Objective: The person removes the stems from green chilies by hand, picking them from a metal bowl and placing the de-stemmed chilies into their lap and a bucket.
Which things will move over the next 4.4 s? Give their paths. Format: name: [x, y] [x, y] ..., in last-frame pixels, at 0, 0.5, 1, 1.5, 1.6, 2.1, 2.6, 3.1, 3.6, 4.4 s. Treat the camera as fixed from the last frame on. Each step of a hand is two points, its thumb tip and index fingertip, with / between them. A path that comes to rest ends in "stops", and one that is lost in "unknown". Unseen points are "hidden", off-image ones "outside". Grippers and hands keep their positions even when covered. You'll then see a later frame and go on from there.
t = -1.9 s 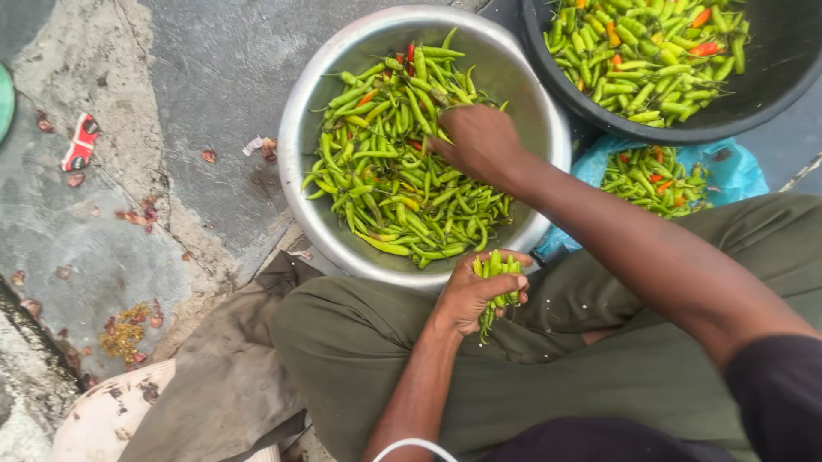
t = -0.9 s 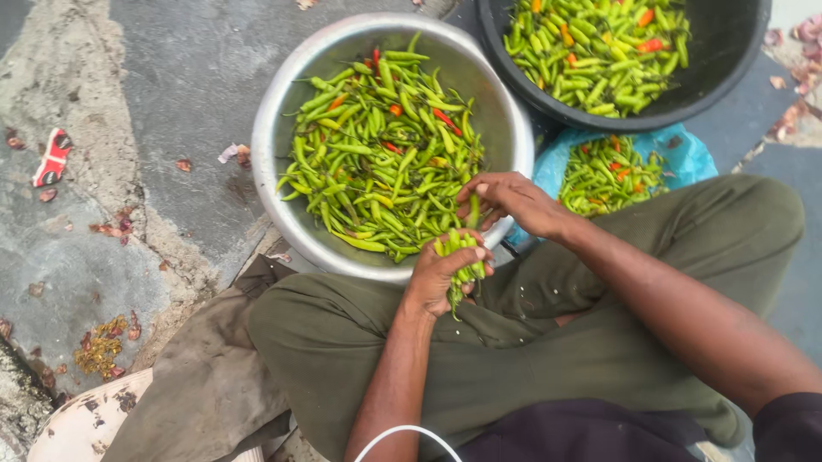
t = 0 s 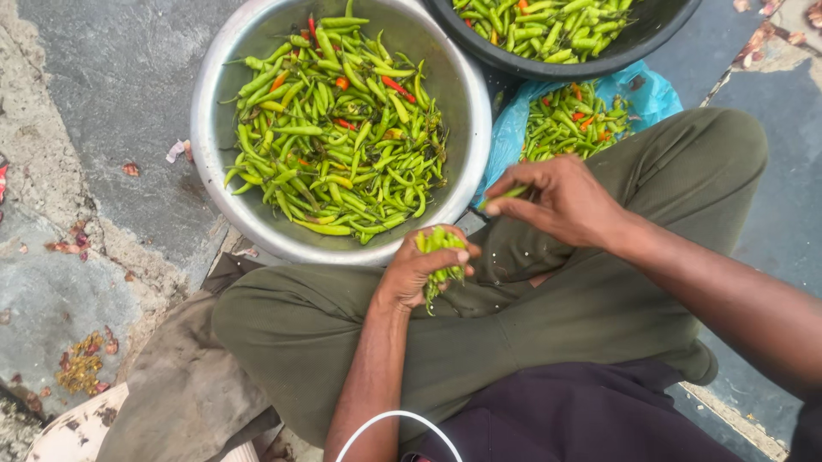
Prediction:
bunch of green chilies: [441, 259] [444, 262] [428, 256] [378, 235] [378, 234] [369, 234] [448, 262] [441, 246] [394, 229] [447, 255]
green chili: [507, 195] [466, 245] hidden hidden hidden hidden hidden hidden hidden hidden
green chili: hidden hidden hidden hidden hidden [440, 212] [470, 246] hidden hidden hidden
left hand: [463, 256]/[461, 242] [471, 257]/[466, 244] [454, 245]/[452, 228] [394, 217]/[389, 206] [395, 217]/[388, 204] [385, 216]/[382, 199] [472, 263]/[476, 245] [463, 243]/[467, 232] [409, 206]/[409, 203] [471, 244]/[468, 240]
right hand: [499, 210]/[495, 199] [484, 240]/[479, 236] [574, 156]/[544, 125] [378, 101]/[377, 85] [394, 118]/[390, 106] [466, 209]/[445, 210] [491, 243]/[484, 229] [543, 153]/[551, 127] [382, 135]/[396, 122] [478, 245]/[465, 224]

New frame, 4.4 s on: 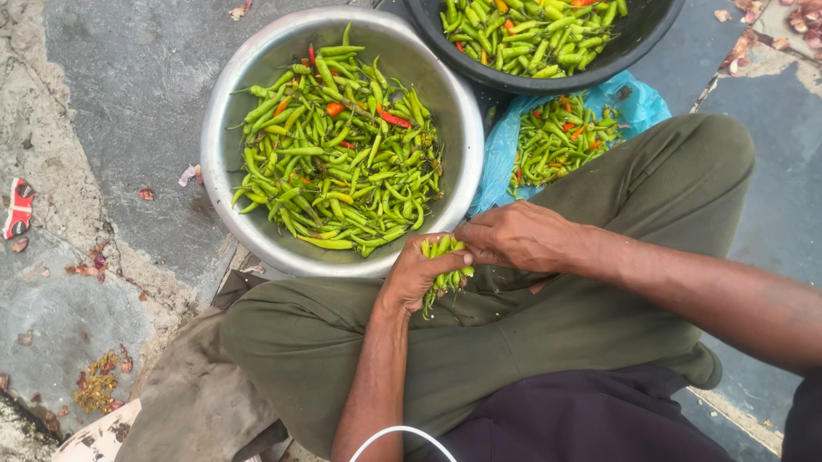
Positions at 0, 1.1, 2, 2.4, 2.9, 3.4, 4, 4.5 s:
bunch of green chilies: [444, 266] [416, 242] [438, 260] [436, 256] [415, 250] [449, 271] [461, 275] [438, 260]
left hand: [468, 254]/[465, 251] [430, 225]/[429, 222] [459, 249]/[459, 244] [455, 245]/[456, 240] [430, 238]/[435, 232] [471, 273]/[477, 254] [482, 272]/[481, 259] [458, 254]/[461, 242]
right hand: [474, 256]/[462, 235] [430, 169]/[434, 157] [543, 161]/[545, 147] [425, 117]/[417, 114] [471, 149]/[457, 116] [482, 256]/[476, 256] [515, 192]/[525, 187] [335, 169]/[333, 150]

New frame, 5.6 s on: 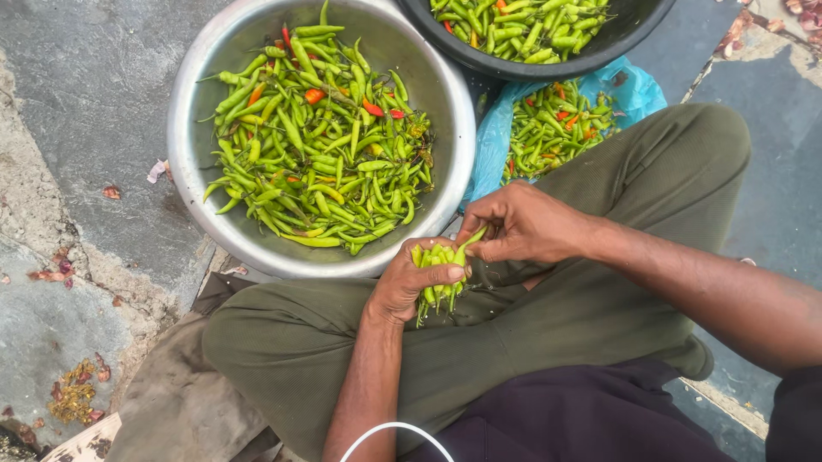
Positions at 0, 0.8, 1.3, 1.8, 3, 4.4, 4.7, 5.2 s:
bunch of green chilies: [439, 273] [437, 257] [425, 255] [440, 260] [439, 257] [444, 278] [439, 277] [459, 271]
green chili: hidden hidden [413, 112] [462, 262] hidden hidden hidden hidden
green chili: hidden hidden hidden hidden hidden [517, 199] [476, 273] [480, 257]
left hand: [459, 271]/[464, 257] [458, 246]/[459, 235] [442, 239]/[440, 228] [458, 257]/[456, 229] [457, 252]/[457, 242] [459, 276]/[465, 265] [457, 276]/[467, 262] [480, 265]/[482, 256]
right hand: [477, 249]/[471, 241] [393, 175]/[387, 158] [415, 117]/[410, 114] [468, 247]/[474, 237] [369, 136]/[356, 128] [492, 203]/[507, 200] [493, 261]/[482, 262] [492, 251]/[484, 235]

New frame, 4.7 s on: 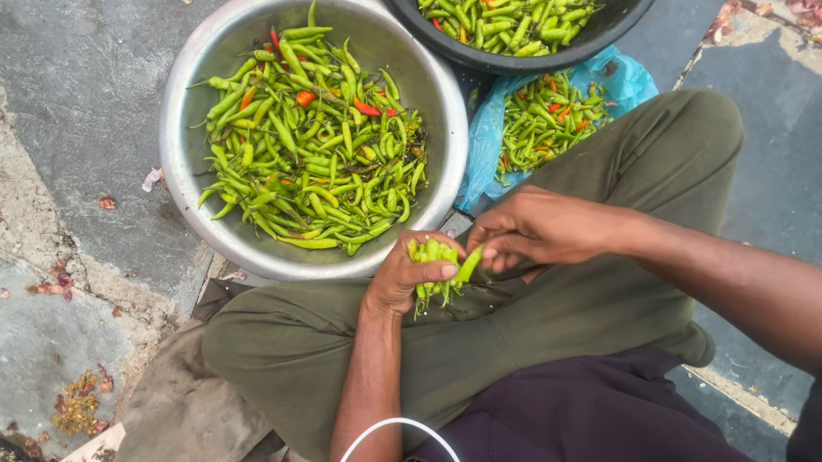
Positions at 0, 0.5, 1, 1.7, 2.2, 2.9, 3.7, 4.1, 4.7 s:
bunch of green chilies: [433, 269] [454, 265] [424, 252] [407, 241] [430, 256] [438, 258] [417, 249] [436, 266] [445, 254]
green chili: hidden hidden hidden hidden hidden hidden [435, 190] [462, 248] hidden
left hand: [451, 268]/[461, 254] [474, 258]/[476, 249] [438, 239]/[436, 226] [409, 218]/[415, 215] [456, 256]/[454, 245] [457, 251]/[453, 243] [428, 231]/[426, 220] [451, 265]/[456, 244] [473, 261]/[473, 249]
right hand: [486, 251]/[475, 253] [486, 244]/[478, 228] [451, 153]/[452, 132] [454, 223]/[440, 214] [465, 230]/[460, 217] [399, 111]/[410, 111] [452, 190]/[442, 181] [467, 255]/[466, 239] [482, 208]/[492, 220]

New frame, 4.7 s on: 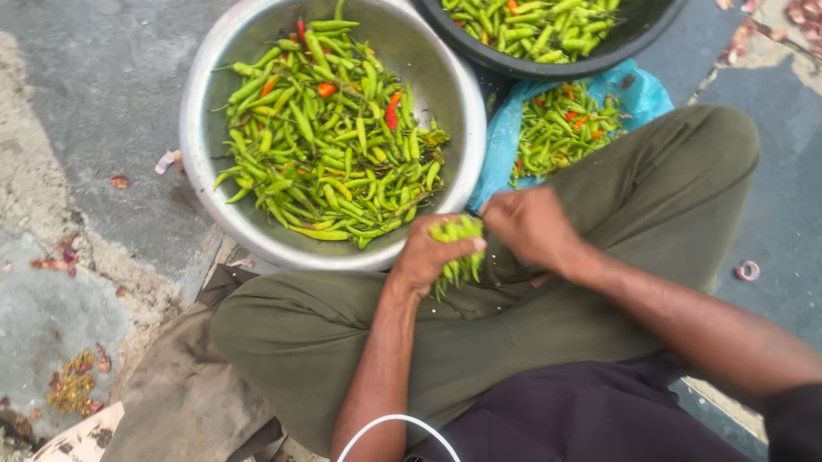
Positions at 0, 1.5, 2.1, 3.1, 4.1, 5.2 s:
bunch of green chilies: [457, 250] [464, 265] [482, 289] [460, 255] [468, 277] [460, 259]
long red chili: [392, 110] [500, 248] [512, 243] hidden hidden hidden
left hand: [485, 258]/[485, 247] [489, 267]/[487, 254] [499, 296]/[509, 281] [479, 251]/[482, 232] [477, 277]/[504, 254] [478, 250]/[478, 230]
right hand: [495, 207]/[504, 220] [505, 265]/[504, 252] [508, 261]/[503, 257] [397, 113]/[418, 109] [493, 249]/[495, 242] [540, 151]/[535, 128]

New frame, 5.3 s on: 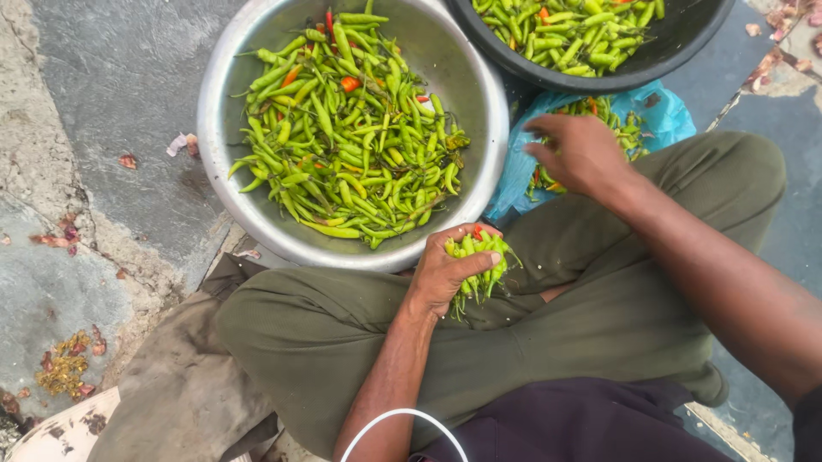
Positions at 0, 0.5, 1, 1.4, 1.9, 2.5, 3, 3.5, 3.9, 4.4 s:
bunch of green chilies: [477, 264] [470, 256] [465, 258] [469, 265] [475, 270] [473, 262] [457, 269] [492, 292] [563, 138] outside
green chili: hidden hidden hidden hidden hidden [461, 104] [493, 263] hidden hidden hidden
left hand: [495, 259]/[496, 239] [486, 248]/[488, 229] [473, 247]/[477, 228] [490, 262]/[490, 241] [494, 271]/[495, 254] [490, 259]/[492, 241] [472, 263]/[480, 244] [512, 292]/[513, 278] [575, 116]/[569, 110] outside
right hand: [526, 154]/[523, 131] [440, 110]/[442, 99] [503, 242]/[497, 234] [507, 245]/[497, 233] [536, 146]/[528, 117] [462, 109]/[473, 93] [514, 249]/[494, 248] [541, 237]/[533, 205] [594, 188]/[593, 158] [578, 183]/[571, 164]

